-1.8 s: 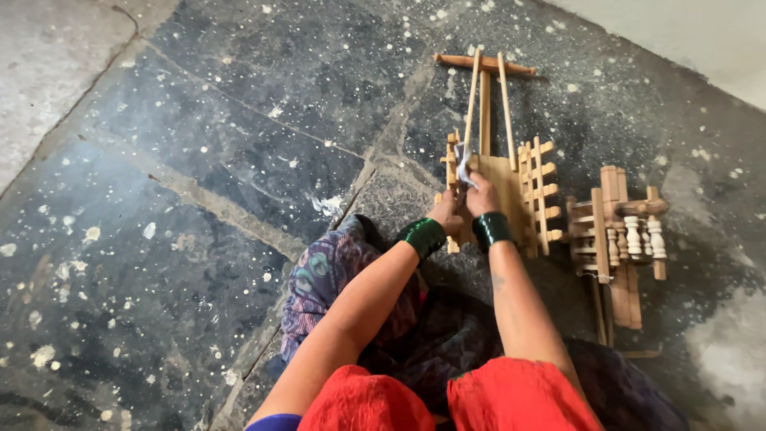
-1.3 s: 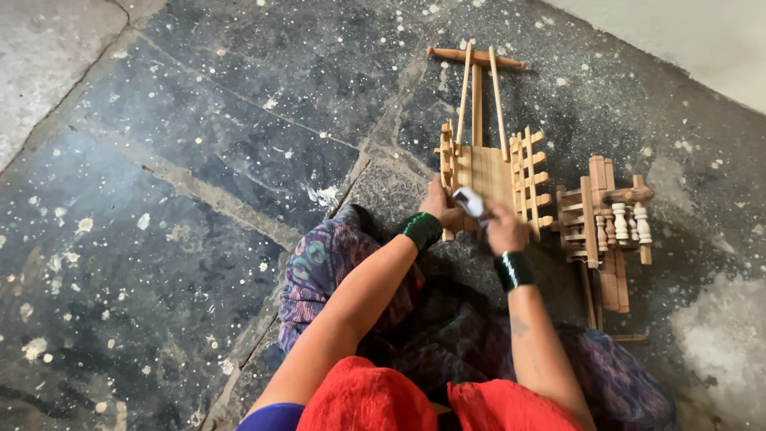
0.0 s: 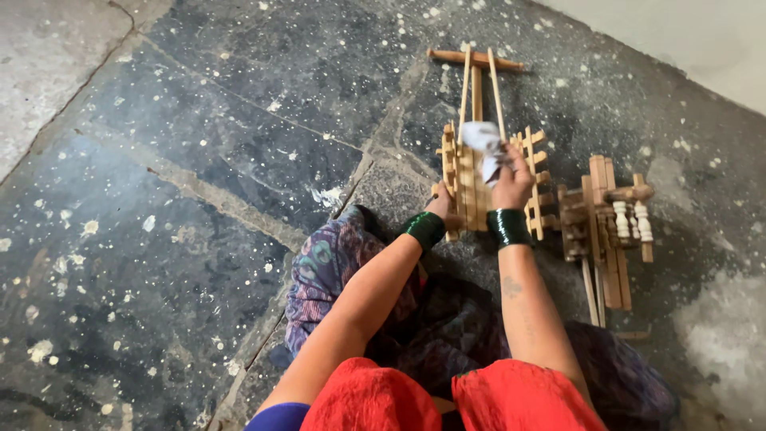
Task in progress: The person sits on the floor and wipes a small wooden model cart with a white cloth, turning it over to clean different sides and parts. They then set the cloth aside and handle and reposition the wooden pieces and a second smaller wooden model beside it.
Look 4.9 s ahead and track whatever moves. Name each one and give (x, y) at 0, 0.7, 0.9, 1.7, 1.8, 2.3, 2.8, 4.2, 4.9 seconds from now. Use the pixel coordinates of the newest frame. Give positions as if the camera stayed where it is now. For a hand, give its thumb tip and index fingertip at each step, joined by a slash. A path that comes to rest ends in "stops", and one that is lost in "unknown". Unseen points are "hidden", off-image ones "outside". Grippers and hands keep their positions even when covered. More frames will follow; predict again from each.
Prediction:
white cloth: (485, 146) (464, 174) (463, 193) (466, 145) (461, 150) (459, 204) (514, 151) (547, 180) (544, 220)
left hand: (472, 223)/(439, 171) (472, 218)/(444, 186) (470, 217)/(442, 188) (459, 215)/(439, 176) (461, 216)/(437, 182) (462, 208)/(439, 178) (451, 208)/(441, 161) (454, 212)/(448, 161) (448, 206)/(441, 162)
right hand: (509, 148)/(507, 123) (461, 179)/(460, 158) (458, 204)/(460, 188) (461, 138)/(463, 101) (459, 149)/(454, 118) (456, 210)/(451, 189) (505, 163)/(502, 151) (550, 196)/(536, 168) (547, 246)/(543, 216)

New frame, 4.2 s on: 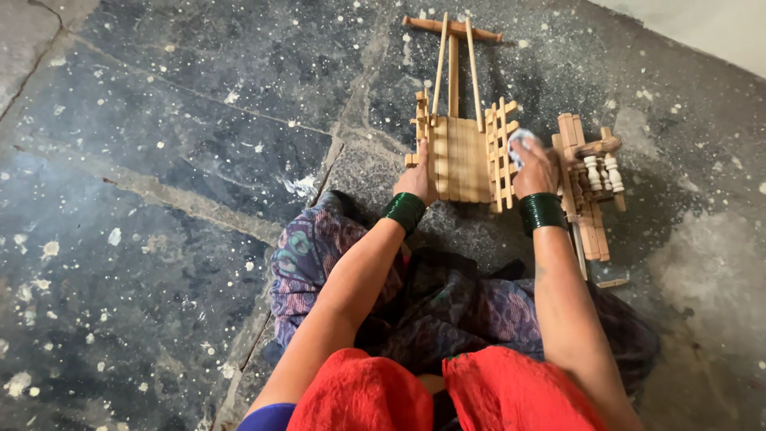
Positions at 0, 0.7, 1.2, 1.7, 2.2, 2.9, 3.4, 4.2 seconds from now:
white cloth: (519, 144) (521, 185) (526, 192) (503, 210) (499, 214) (511, 217) (464, 199) hidden
left hand: (432, 187)/(420, 136) (426, 182)/(414, 138) (425, 183)/(399, 140) (429, 197)/(415, 155) (429, 188)/(415, 159) (425, 190)/(417, 163) (422, 180)/(421, 165) (431, 178)/(425, 171)
right hand: (524, 160)/(507, 133) (525, 209)/(519, 180) (529, 208)/(532, 182) (507, 210)/(503, 203) (505, 204)/(503, 183) (504, 205)/(515, 202) (455, 198)/(468, 188) (419, 225)/(411, 204)

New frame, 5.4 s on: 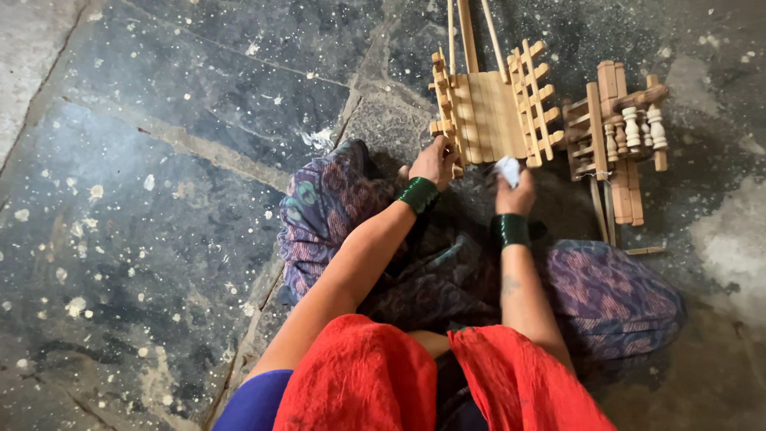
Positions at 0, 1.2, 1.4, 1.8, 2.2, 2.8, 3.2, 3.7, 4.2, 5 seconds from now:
wooden model cart: (486, 103) (470, 102) (469, 96) stops
white cloth: (507, 171) (494, 179) (486, 177) (492, 185) (534, 190) (680, 199) (619, 225) (599, 223) (613, 255) hidden
long flat wooden slat piece: (622, 157) (622, 157) (622, 157) (622, 157) (622, 157) (622, 157) (622, 157) (618, 162) (623, 183) (624, 211)
left hand: (460, 150)/(452, 139) (430, 132)/(419, 111) (434, 140)/(410, 104) (436, 150)/(407, 106) (441, 165)/(434, 117) (451, 187)/(469, 160) (446, 200)/(463, 183) (446, 207)/(461, 189) (452, 207)/(461, 196) (447, 223)/(454, 211)
right hand: (499, 163)/(514, 151) (481, 173)/(501, 151) (479, 168)/(496, 142) (494, 177)/(501, 151) (530, 167)/(543, 177) (685, 175)/(699, 159) (600, 203)/(645, 175) (582, 210)/(620, 187) (607, 251)/(630, 230) (609, 278)/(616, 273)

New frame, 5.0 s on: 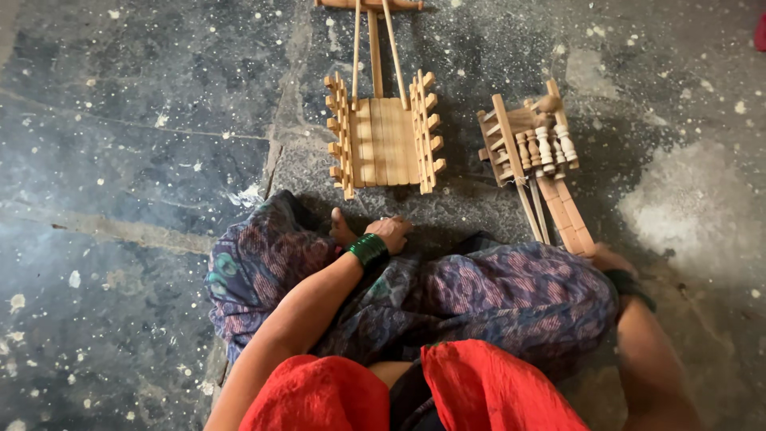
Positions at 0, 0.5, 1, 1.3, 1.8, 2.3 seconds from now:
white cloth: hidden hidden hidden hidden (672, 338) (571, 222)
long flat wooden slat piece: (559, 201) (559, 228) (564, 230) (563, 230) (642, 251) (479, 189)
left hand: (405, 241)/(410, 228) (410, 237)/(413, 226) (412, 235)/(414, 228) (412, 234)/(412, 227) (423, 210)/(429, 201) (401, 157)/(394, 131)
right hand: (567, 262)/(573, 255) (576, 322)/(585, 315) (612, 321)/(624, 316) (616, 331)/(640, 311) (663, 319)/(694, 317) (556, 220)/(566, 196)

